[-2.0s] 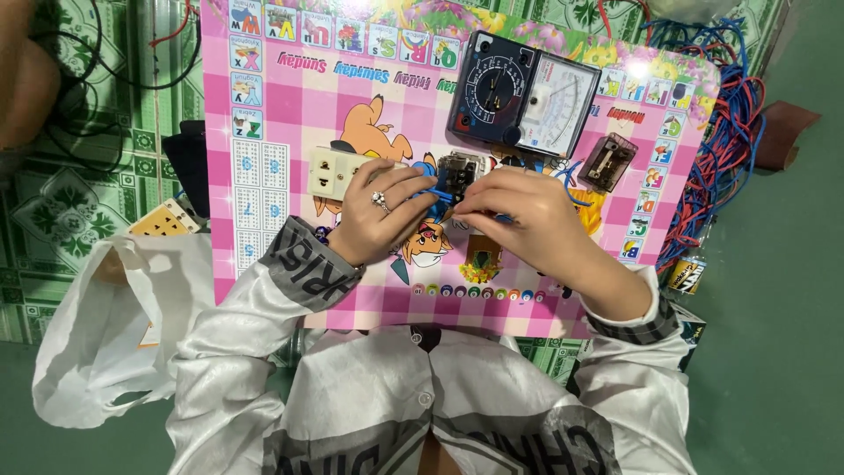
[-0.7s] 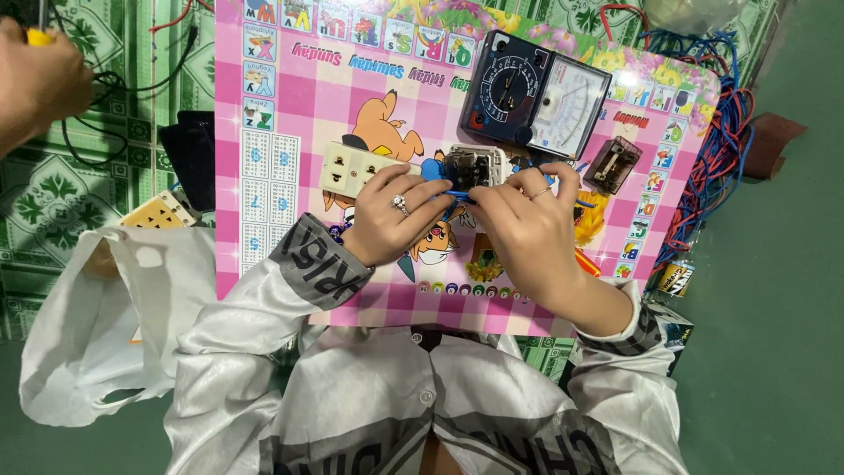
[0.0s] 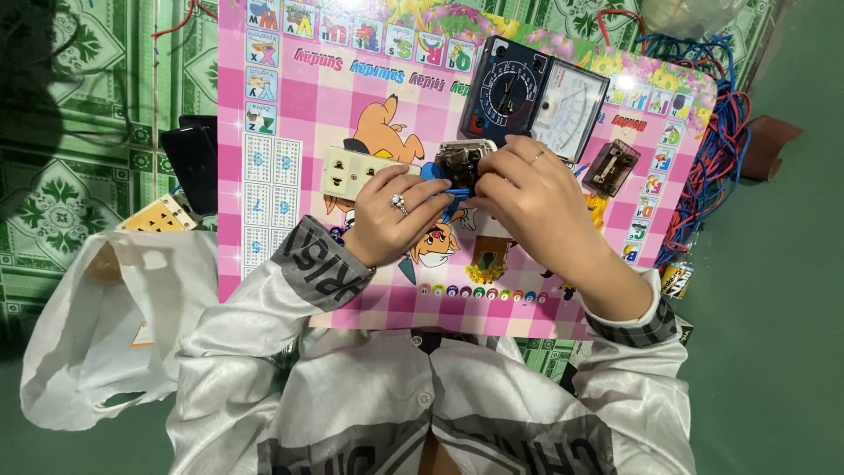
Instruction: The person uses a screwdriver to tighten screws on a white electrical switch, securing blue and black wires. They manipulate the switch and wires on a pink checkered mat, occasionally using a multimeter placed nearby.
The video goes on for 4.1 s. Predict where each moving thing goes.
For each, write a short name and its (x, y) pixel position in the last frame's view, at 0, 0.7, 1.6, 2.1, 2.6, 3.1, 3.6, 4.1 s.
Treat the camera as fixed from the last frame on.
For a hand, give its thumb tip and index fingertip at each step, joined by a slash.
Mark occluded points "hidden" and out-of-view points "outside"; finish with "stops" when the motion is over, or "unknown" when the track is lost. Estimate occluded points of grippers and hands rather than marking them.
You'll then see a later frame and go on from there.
white electrical switch with black terminals: (464, 162) (471, 169) (475, 183) (481, 202) (471, 214) (475, 220) (480, 217) (496, 216)
cream three-outlet socket block: (359, 174) (359, 174) (359, 174) (359, 174) (372, 182) (376, 179) (384, 164) (428, 127)
blue socket lead wires: (454, 193) (456, 194) (455, 197) (456, 200) (445, 204) (453, 202) (457, 186) (480, 182)
left hand: (446, 203)/(449, 195) (446, 201)/(450, 198) (447, 204)/(452, 199) (445, 214)/(454, 201) (446, 229)/(446, 210) (451, 226)/(455, 206) (449, 222)/(461, 197) (469, 218)/(486, 192)
right hand: (468, 192)/(483, 190) (474, 201)/(477, 199) (471, 212)/(505, 177) (453, 230)/(507, 200) (452, 253)/(497, 220) (454, 260)/(454, 227) (533, 267)/(480, 217) (477, 240)/(486, 210)

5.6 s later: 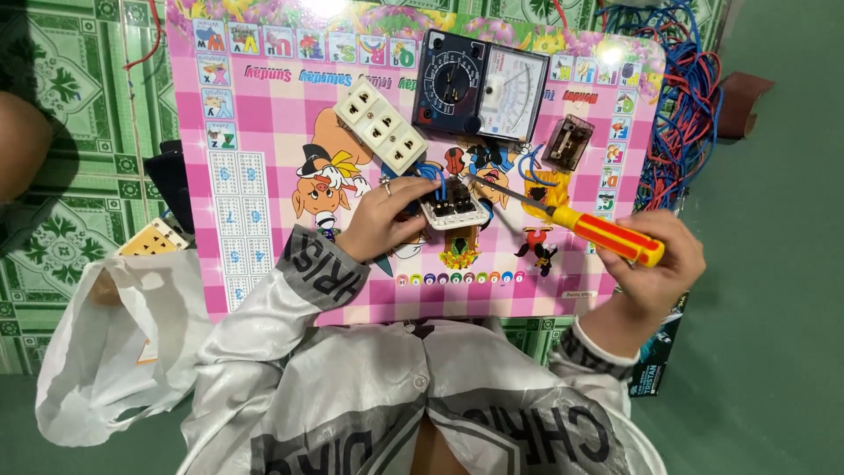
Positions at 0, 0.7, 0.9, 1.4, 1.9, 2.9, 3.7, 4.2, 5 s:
red and yellow screwdriver: (575, 222) (632, 241) (531, 217) (443, 201) (378, 197) hidden (431, 260) (438, 305) hidden
right hand: (600, 249)/(622, 227) (773, 317)/(717, 229) (641, 260)/(681, 230) (585, 256)/(603, 191) (535, 259)/(566, 200) (486, 316)/(458, 241) (525, 328)/(514, 259) (542, 325)/(515, 242) (511, 340)/(498, 307)

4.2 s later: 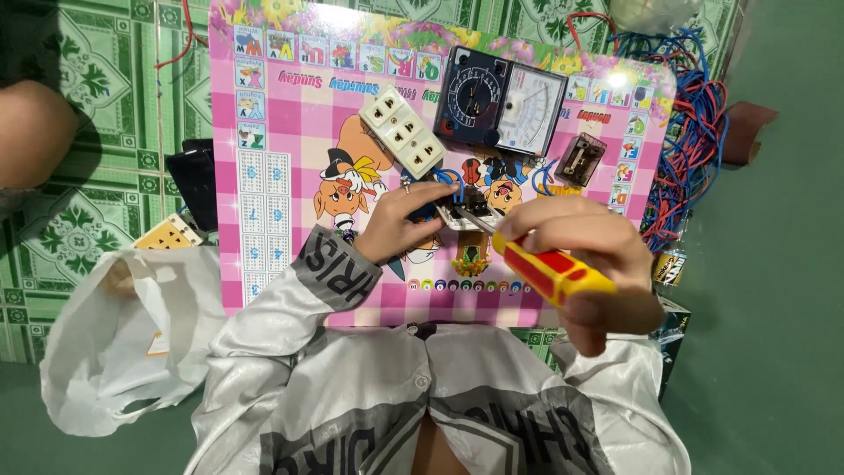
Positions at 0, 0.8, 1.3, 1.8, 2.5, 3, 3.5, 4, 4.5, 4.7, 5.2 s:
red and yellow screwdriver: (531, 260) (534, 284) (529, 282) (541, 281) (530, 277) (532, 271) (536, 282) (535, 287) (533, 277) (536, 297) (538, 277)
right hand: (562, 324)/(537, 246) (531, 339)/(523, 305) (519, 309)/(515, 266) (493, 308)/(510, 265) (530, 341)/(534, 295) (545, 298)/(494, 248) (552, 338)/(530, 270) (538, 349)/(533, 280) (537, 376)/(573, 318) (558, 331)/(516, 271) (556, 320)/(554, 284)

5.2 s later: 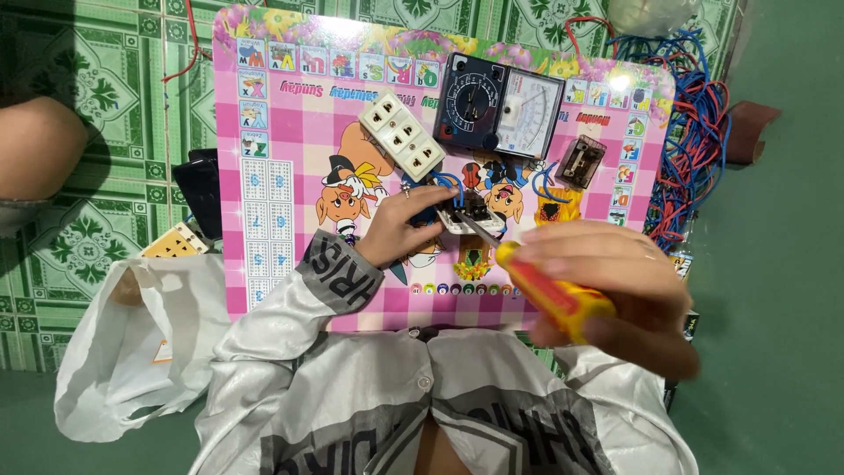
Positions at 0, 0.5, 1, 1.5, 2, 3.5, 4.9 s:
red and yellow screwdriver: (533, 277) (528, 274) (524, 261) (525, 272) (518, 289) (531, 279) (526, 304)
right hand: (552, 319)/(548, 284) (554, 329)/(550, 259) (540, 331)/(540, 276) (547, 309)/(552, 286) (567, 323)/(514, 270) (496, 292)/(594, 335) (540, 350)/(504, 292)

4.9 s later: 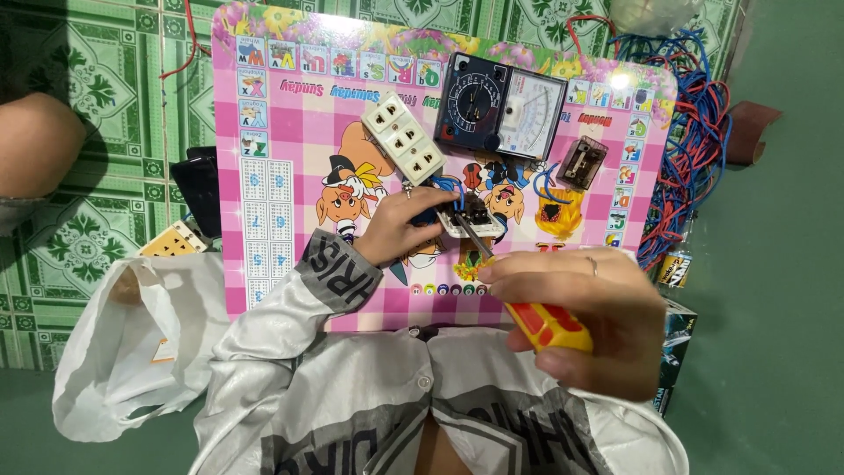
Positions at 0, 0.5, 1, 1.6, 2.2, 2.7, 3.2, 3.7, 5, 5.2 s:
white electrical switch with black terminals: (471, 216) (471, 218) (471, 215) (468, 217) (469, 217) (462, 218) (467, 223) (465, 226) (459, 214) (456, 207)
red and yellow screwdriver: (526, 309) (529, 310) (545, 324) (635, 297) (569, 314) (540, 329) (550, 345) (536, 355) (506, 344) (505, 350)
right hand: (540, 355)/(504, 297) (510, 340)/(530, 320) (506, 361)/(528, 326) (707, 364)/(633, 291) (594, 370)/(531, 327) (558, 375)/(513, 346) (587, 413)/(521, 347) (559, 410)/(500, 350) (506, 363)/(467, 333) (513, 393)/(467, 339)

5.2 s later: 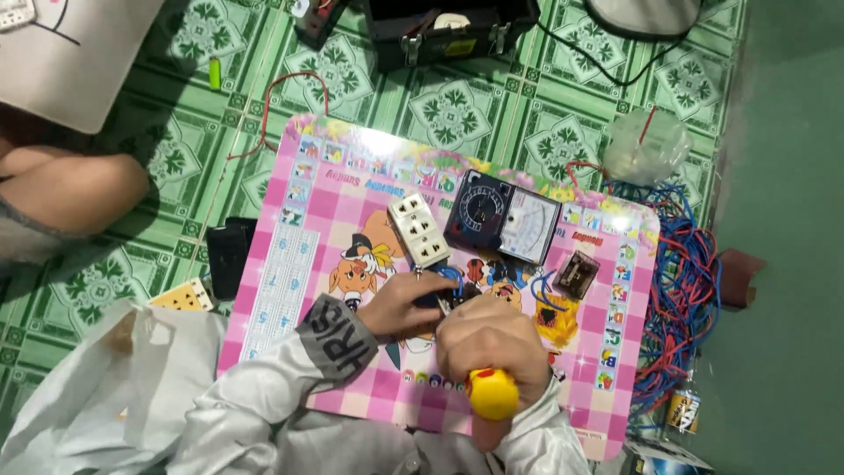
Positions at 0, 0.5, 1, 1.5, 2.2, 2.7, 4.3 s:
white electrical switch with black terminals: (458, 296) (458, 304) (453, 302) (457, 300) (462, 302) (467, 301) (435, 284)
red and yellow screwdriver: (485, 383) (518, 381) (509, 367) (496, 383) (499, 382) (491, 390) (646, 416)
blue socket lead wires: (450, 274) (449, 274) (450, 276) (449, 274) (452, 276) (452, 271) (424, 256)
left hand: (448, 316)/(458, 287) (444, 314)/(456, 287) (445, 317)/(456, 293) (444, 311)/(456, 287) (445, 311)/(456, 284) (444, 309)/(455, 284) (415, 274)/(425, 270)
right hand: (488, 409)/(453, 379) (506, 427)/(484, 378) (453, 357)/(478, 356) (440, 378)/(465, 371) (447, 366)/(471, 364) (436, 367)/(468, 372) outside

